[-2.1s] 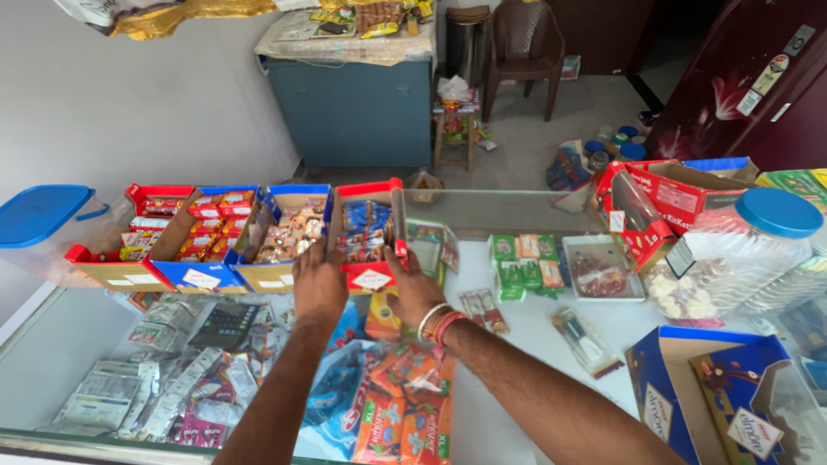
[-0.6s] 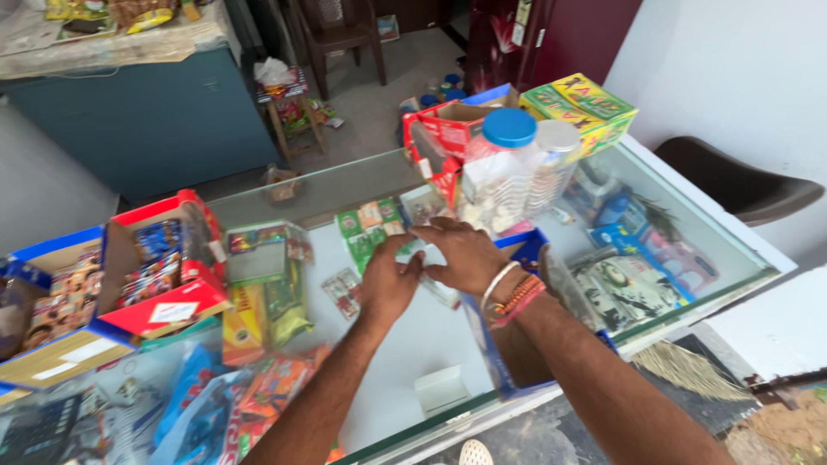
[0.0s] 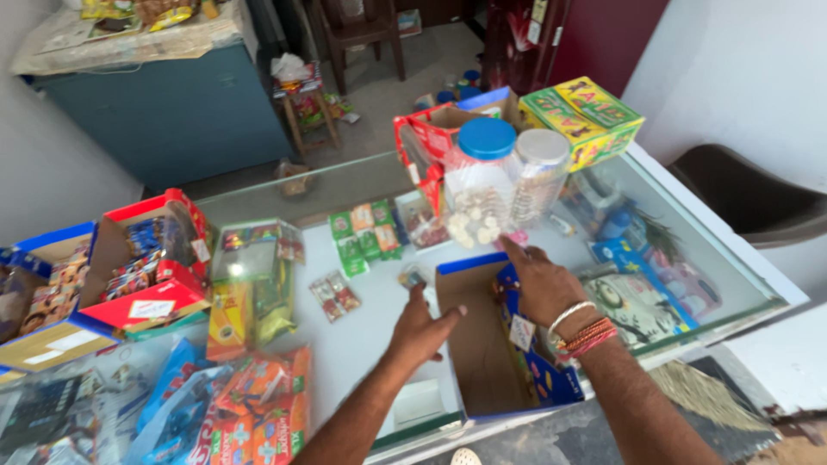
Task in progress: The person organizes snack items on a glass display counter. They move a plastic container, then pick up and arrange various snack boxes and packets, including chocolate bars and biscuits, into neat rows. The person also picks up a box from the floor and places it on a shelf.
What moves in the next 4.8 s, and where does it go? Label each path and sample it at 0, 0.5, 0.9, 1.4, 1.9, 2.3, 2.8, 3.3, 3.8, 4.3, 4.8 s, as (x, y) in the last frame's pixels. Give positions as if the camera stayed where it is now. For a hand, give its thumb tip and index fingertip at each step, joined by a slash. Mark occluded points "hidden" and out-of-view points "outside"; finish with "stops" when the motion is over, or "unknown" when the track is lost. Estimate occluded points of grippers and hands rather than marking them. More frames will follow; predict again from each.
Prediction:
empty blue cardboard display box: (504, 338) (422, 286) (379, 251) (374, 228) (375, 215) (381, 212) (424, 246) (497, 266) (507, 263) stops
clear plastic jar with round blue lid: (479, 183) (479, 183) (479, 183) (479, 183) (479, 183) (486, 189) (573, 208) (601, 210) stops
clear plastic jar with white lid: (536, 177) (536, 177) (536, 177) (536, 177) (536, 177) (536, 177) (604, 154) stops
blue display box of green and yellow sachets: (491, 106) (491, 106) (491, 106) (491, 106) (491, 106) (491, 106) (491, 106) (491, 106) (507, 141) (530, 96) (442, 37)
left hand: (460, 312)/(421, 285) (377, 289)/(361, 261) (375, 276)/(352, 247) (388, 284)/(372, 256) (368, 263)/(363, 256) (383, 265)/(374, 257) (437, 313)/(430, 308) (494, 334)/(490, 326) (504, 228)/(486, 185) (499, 173)/(509, 131) (433, 73)/(392, 83)
right hand: (518, 289)/(507, 233) (448, 267)/(465, 219) (416, 276)/(452, 230) (406, 256)/(444, 224) (431, 223)/(444, 172) (474, 173)/(494, 119) (575, 189)/(605, 130) (532, 123)/(548, 109) (497, 190)/(506, 176) (512, 163)/(528, 149) (472, 82)/(467, 83)

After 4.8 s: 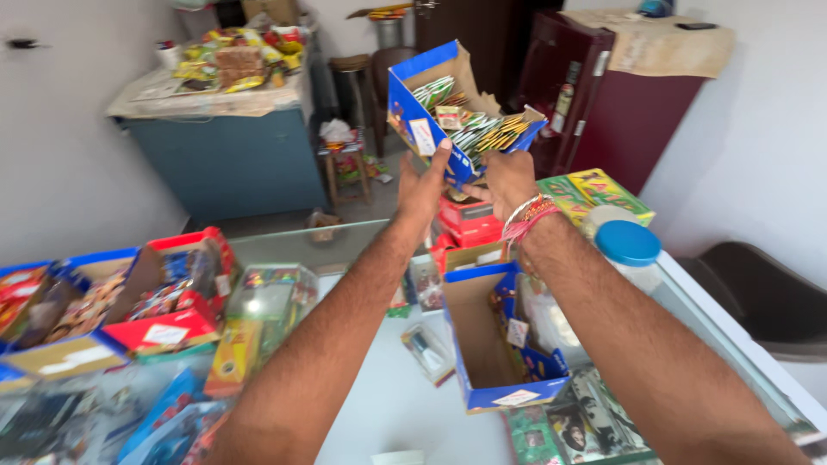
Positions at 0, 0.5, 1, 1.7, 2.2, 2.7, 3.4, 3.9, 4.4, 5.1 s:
empty blue cardboard display box: (504, 336) (504, 336) (504, 336) (504, 336) (504, 336) (504, 336) (504, 336) (502, 339) (476, 320) (264, 246)
blue display box of green and yellow sachets: (459, 116) (319, 223) (295, 272) (266, 272) (262, 270) (261, 270) (248, 253) stops
red display box of blue-wrapped chocolate bars: (174, 294) (174, 294) (174, 294) (183, 279) (177, 282) (172, 281) (154, 257) stops
left hand: (447, 146)/(413, 149) (302, 236)/(290, 237) (259, 296)/(256, 290) (213, 312)/(203, 294) (210, 311)/(198, 290) (213, 321)/(209, 293) (276, 295)/(271, 273) (460, 299)/(435, 287) (428, 306)/(417, 283) (225, 273)/(160, 255)
right hand: (483, 155)/(479, 155) (347, 237)/(348, 243) (316, 299)/(326, 280) (287, 292)/(299, 272) (283, 296)/(296, 276) (286, 294)/(292, 280) (310, 296)/(324, 256) (466, 273)/(468, 251) (486, 299)/(487, 268) (324, 282)/(361, 255)

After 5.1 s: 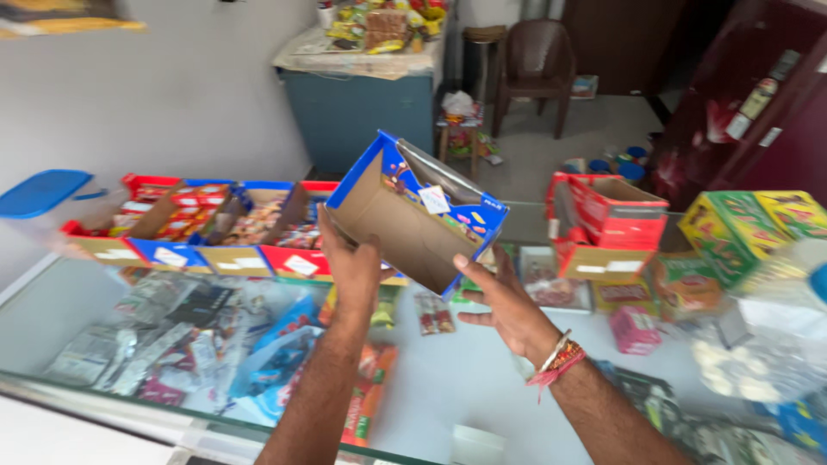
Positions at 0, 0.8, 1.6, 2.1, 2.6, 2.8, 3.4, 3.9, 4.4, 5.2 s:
empty blue cardboard display box: (416, 216) (202, 187) (71, 165) (84, 166) stops
red KitKat display box with red packets: (601, 245) (601, 245) (601, 245) (601, 245) (601, 245) (601, 245) (601, 245) (601, 245) (589, 241) (526, 282)
small red carton of colourful sachets: (618, 213) (618, 213) (618, 213) (618, 213) (618, 213) (618, 213) (618, 213) (618, 213) (612, 217) (609, 228)
left hand: (372, 232)/(323, 204) (163, 219)/(139, 212) (41, 153)/(26, 143) (53, 178)/(8, 149) (143, 190)/(113, 149) (210, 203)/(195, 158) (456, 235)/(469, 173) (614, 274)/(619, 218) (565, 276)/(576, 246) (483, 309)/(483, 291)
right hand: (461, 262)/(491, 244) (240, 140)/(243, 159) (54, 146)/(60, 165) (35, 158)/(53, 171) (147, 190)/(129, 184) (208, 195)/(198, 187) (461, 222)/(456, 210) (622, 254)/(643, 230) (614, 252)/(651, 202) (620, 267)/(646, 253)

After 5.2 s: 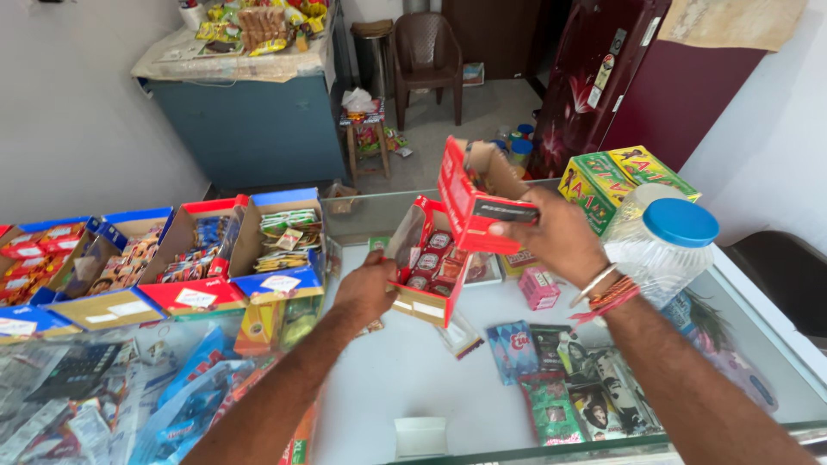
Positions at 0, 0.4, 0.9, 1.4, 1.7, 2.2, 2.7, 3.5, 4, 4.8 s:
red KitKat display box with red packets: (430, 261) (411, 267) (408, 278) (410, 278) (413, 278) (412, 273) (384, 231) (359, 235) (364, 241) (357, 229)
small red carton of colourful sachets: (485, 198) (491, 245) (471, 269) (471, 266) (473, 266) (472, 267) (471, 258) (367, 195) (359, 211) (351, 211)
left hand: (395, 296)/(391, 279) (376, 308)/(369, 292) (385, 325)/(371, 307) (388, 304)/(381, 291) (373, 299)/(379, 275) (369, 303)/(371, 269) (363, 252)/(356, 229) (341, 256)/(340, 248) (342, 260)/(337, 253) (350, 239)/(331, 199)
right hand: (497, 231)/(518, 214) (489, 278)/(516, 264) (456, 313)/(473, 282) (422, 335)/(434, 315) (422, 336)/(438, 320) (433, 341)/(435, 307) (460, 308)/(461, 300) (379, 224)/(362, 206) (352, 225)/(343, 208) (408, 226)/(413, 179)

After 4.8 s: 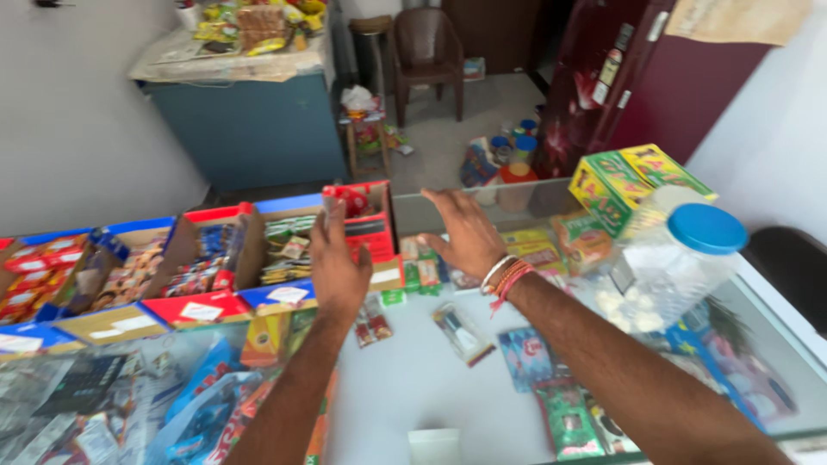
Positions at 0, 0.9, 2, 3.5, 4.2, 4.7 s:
clear plastic jar with round blue lid: (672, 269) (666, 273) (513, 239) (380, 282) (446, 252) (440, 240)
clear plastic jar with white lid: (665, 211) (665, 211) (653, 246) (467, 280) (516, 235) (441, 179)
left hand: (363, 252)/(344, 212) (665, 289)/(638, 218) (511, 248)/(491, 177) (372, 295)/(363, 221) (452, 246)/(426, 184) (445, 237)/(430, 181)
right hand: (423, 239)/(427, 191) (661, 243)/(691, 202) (636, 223)/(671, 176) (450, 272)/(485, 226) (505, 224)/(530, 177) (424, 184)/(455, 169)

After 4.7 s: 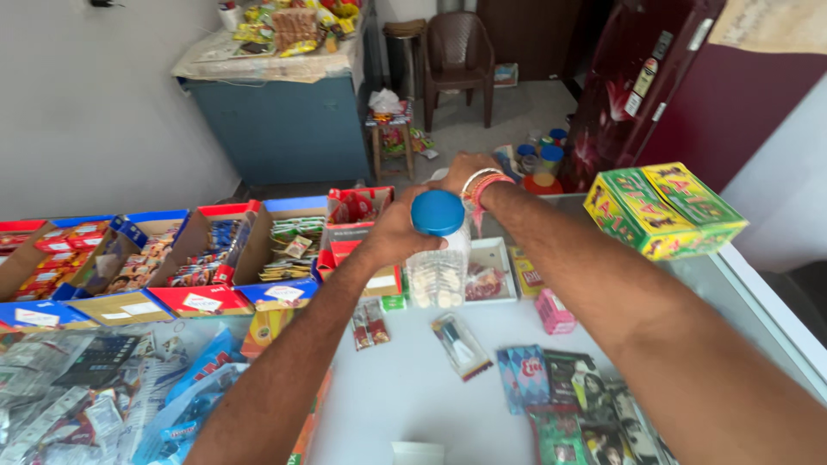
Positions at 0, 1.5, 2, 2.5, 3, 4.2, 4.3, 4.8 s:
green and yellow A-1 box: (663, 211) (690, 207) (675, 208) (637, 207) (534, 236) (518, 245) stops
left hand: (443, 246)/(432, 187) (588, 248)/(566, 200) (676, 257)/(658, 232) (616, 262)/(597, 227) (523, 287)/(475, 261) (537, 321)/(513, 297) (564, 335)/(549, 304) (586, 361)/(582, 326)
right hand: (431, 188)/(466, 173) (646, 186)/(672, 176) (717, 223)/(726, 231) (669, 233)/(686, 236) (561, 260)/(582, 253) (555, 297)/(570, 278) (562, 310)/(574, 287) (594, 352)/(590, 321)

